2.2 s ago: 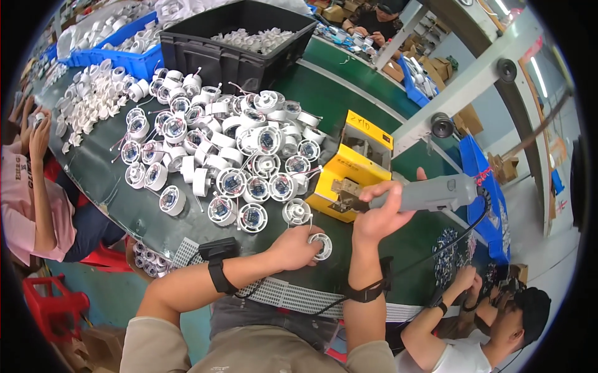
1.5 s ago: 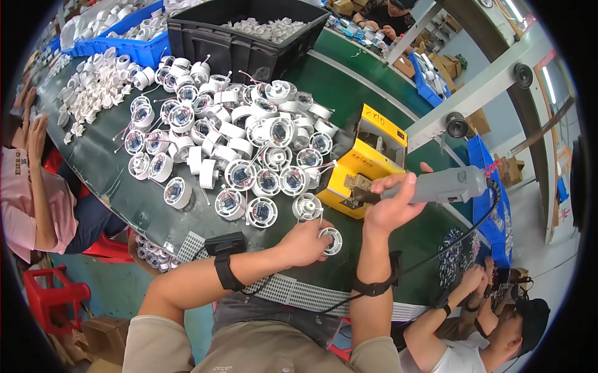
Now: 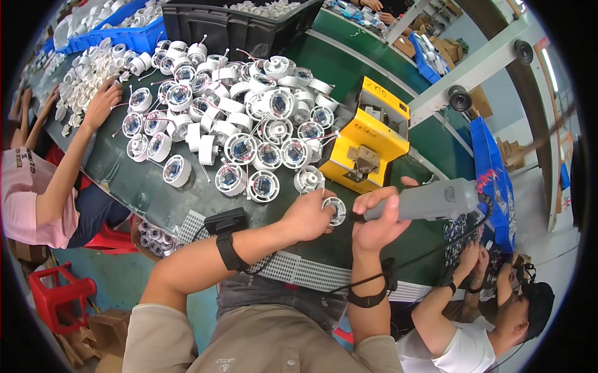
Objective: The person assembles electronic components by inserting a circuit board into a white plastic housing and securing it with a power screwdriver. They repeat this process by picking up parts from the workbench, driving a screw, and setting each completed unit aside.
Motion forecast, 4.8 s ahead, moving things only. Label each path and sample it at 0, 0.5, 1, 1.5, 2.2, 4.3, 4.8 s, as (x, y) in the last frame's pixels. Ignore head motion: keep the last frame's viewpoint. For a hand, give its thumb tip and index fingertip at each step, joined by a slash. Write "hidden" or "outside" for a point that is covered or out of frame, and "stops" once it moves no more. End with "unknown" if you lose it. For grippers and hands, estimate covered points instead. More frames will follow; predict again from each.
grey power screwdriver: (425, 202) (445, 162) (437, 154) (435, 196) (414, 200) (361, 149) (361, 149)
white round housing with circuit board: (333, 211) (349, 211) (335, 218) (333, 212) (334, 212) hidden hidden
white round housing with circuit board: hidden (431, 191) (431, 191) hidden hidden (333, 225) (337, 235)
left hand: (332, 208)/(333, 202) (339, 230)/(359, 218) (335, 218)/(338, 207) (334, 210)/(336, 202) (335, 210)/(337, 203) (336, 205)/(344, 219) (338, 210)/(343, 224)
right hand: (396, 194)/(404, 174) (423, 150)/(430, 136) (411, 144)/(418, 131) (408, 186)/(414, 166) (377, 195)/(389, 175) (347, 240)/(345, 241) (335, 239)/(341, 239)

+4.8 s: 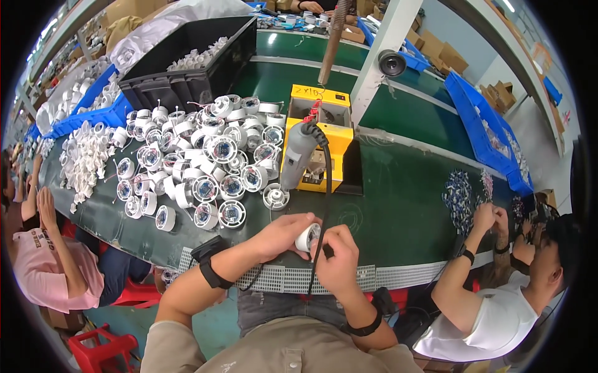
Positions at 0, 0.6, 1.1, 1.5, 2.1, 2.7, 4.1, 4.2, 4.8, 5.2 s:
grey power screwdriver: (297, 155) (297, 155) (297, 155) (297, 155) (374, 143) (374, 135) (370, 155) (367, 168) (344, 181) (353, 187)
white round housing with circuit board: (308, 238) (310, 222) (315, 228) (319, 230) (301, 218) (303, 219) (298, 213) (299, 213) (298, 214) (289, 214)
left hand: (311, 214)/(323, 226) (306, 208)/(319, 206) (314, 218)/(330, 206) (323, 231)/(330, 211) (308, 216)/(315, 208) (308, 217)/(312, 209) (304, 210)/(307, 202) (304, 209)/(307, 201) (304, 210)/(308, 203) (289, 208)/(287, 192)
right hand: (315, 242)/(321, 241) (333, 231)/(331, 226) (322, 235)/(327, 225) (325, 233)/(332, 216) (342, 145)/(363, 117) (351, 133)/(360, 116) (348, 156)/(356, 134) (347, 169)/(354, 145) (324, 186)/(334, 165) (349, 201)/(337, 167)

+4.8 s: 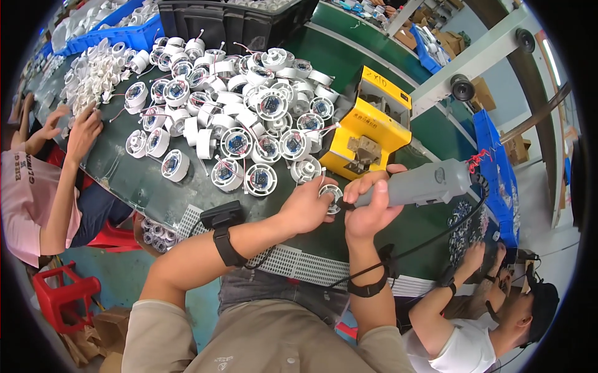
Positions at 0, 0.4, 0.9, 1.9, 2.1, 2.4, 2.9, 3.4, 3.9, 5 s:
grey power screwdriver: (414, 186) (421, 195) (415, 159) (415, 159) (415, 159) (415, 159) (415, 159) (415, 159) (415, 159) (446, 144)
white round housing with circuit board: hidden hidden (400, 194) (335, 222) (341, 224) (342, 220) (349, 218) (351, 219) (353, 220) (332, 208)
left hand: (331, 195)/(334, 188) (321, 190)/(322, 173) (322, 192)/(323, 171) (339, 200)/(349, 206) (342, 213)/(353, 209) (338, 209)/(348, 203) (342, 209)/(354, 199) (350, 212)/(367, 199) (352, 219)/(366, 192) (332, 204)/(337, 196)
right hand: (378, 181)/(388, 162) (400, 204)/(391, 166) (385, 199)/(404, 185) (346, 229)/(348, 231) (346, 228)/(342, 231) (359, 232)/(369, 226) (362, 228)/(370, 220) (359, 227)/(362, 218) (352, 222)/(367, 215) (415, 136)/(425, 124)

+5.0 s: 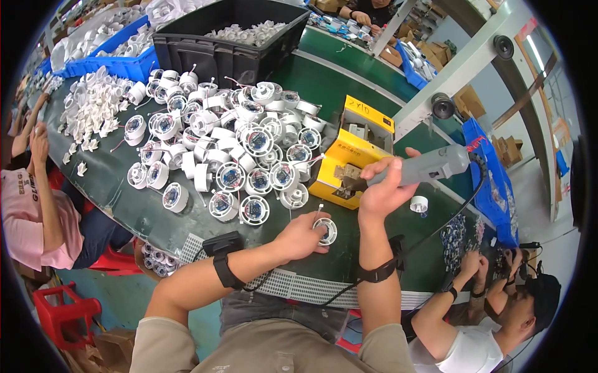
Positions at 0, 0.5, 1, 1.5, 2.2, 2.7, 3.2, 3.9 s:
grey power screwdriver: (420, 169) (414, 203) (398, 212) (399, 231) (398, 193) stops
white round housing with circuit board: (323, 231) (322, 228) (320, 228) (311, 216) hidden hidden hidden hidden
white round housing with circuit board: (419, 204) (419, 204) (419, 204) (419, 204) (334, 254) (321, 252) (321, 245) (326, 240)
left hand: (323, 228)/(328, 219) (323, 223)/(327, 217) (322, 224)/(326, 217) (307, 213)/(307, 194) (337, 240)/(344, 240) (332, 263)/(341, 242) (332, 234)/(341, 235) (332, 228)/(340, 227)
right hand: (396, 160)/(406, 146) (387, 194)/(398, 174) (369, 205)/(380, 185) (390, 228)/(383, 189) (336, 261)/(357, 255) (350, 255)/(347, 246) (342, 258)/(338, 258) (347, 260)/(354, 252)

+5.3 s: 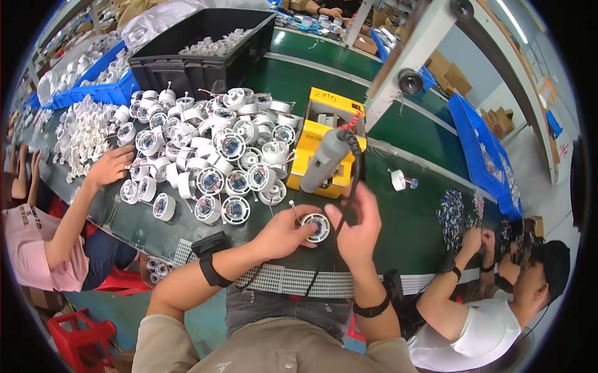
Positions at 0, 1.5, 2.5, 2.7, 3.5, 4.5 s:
grey power screwdriver: (324, 160) (385, 194) (318, 158) stops
white round housing with circuit board: (398, 180) (398, 180) (395, 176) (394, 175) (313, 243) (309, 239)
left hand: (317, 227)/(320, 213) (310, 219)/(310, 213) (258, 172)/(244, 138) (248, 170)/(234, 131) (316, 259)/(326, 231) (313, 212)/(324, 224)
right hand: (323, 213)/(347, 183) (360, 196)/(363, 172) (395, 176)/(403, 159) (387, 180)/(401, 171) (340, 245)/(334, 237) (320, 247)/(326, 246)

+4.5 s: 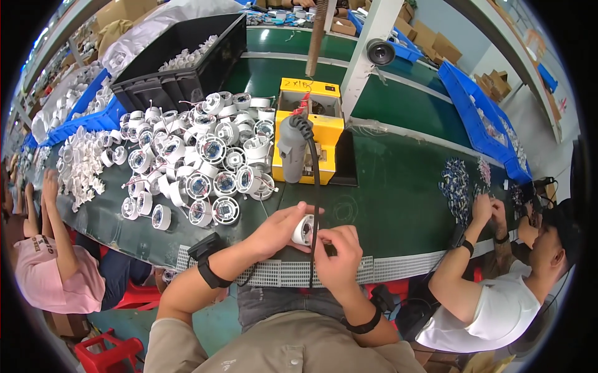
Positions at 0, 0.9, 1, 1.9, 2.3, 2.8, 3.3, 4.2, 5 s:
grey power screwdriver: (293, 148) (293, 148) (293, 148) (293, 148) (293, 148) (345, 116) (325, 118) (314, 175) (351, 197)
white round housing with circuit board: (305, 230) (303, 219) (304, 220) (308, 232) (299, 225) (299, 211) (299, 212) (297, 206) hidden
left hand: (302, 202)/(319, 213) (300, 201)/(312, 201) (301, 203)/(313, 202) (315, 231)/(322, 204) (307, 222)/(316, 215) (301, 209)/(308, 201) (302, 210)/(307, 203) (298, 201)/(303, 193) (302, 371)/(321, 372)
right hand: (315, 236)/(320, 235) (325, 239)/(329, 230) (326, 238)/(329, 228) (314, 236)/(320, 221) (308, 192)/(331, 158) (348, 118)/(358, 99) (333, 122)/(340, 109) (318, 177)/(322, 158) (324, 199)/(344, 178)

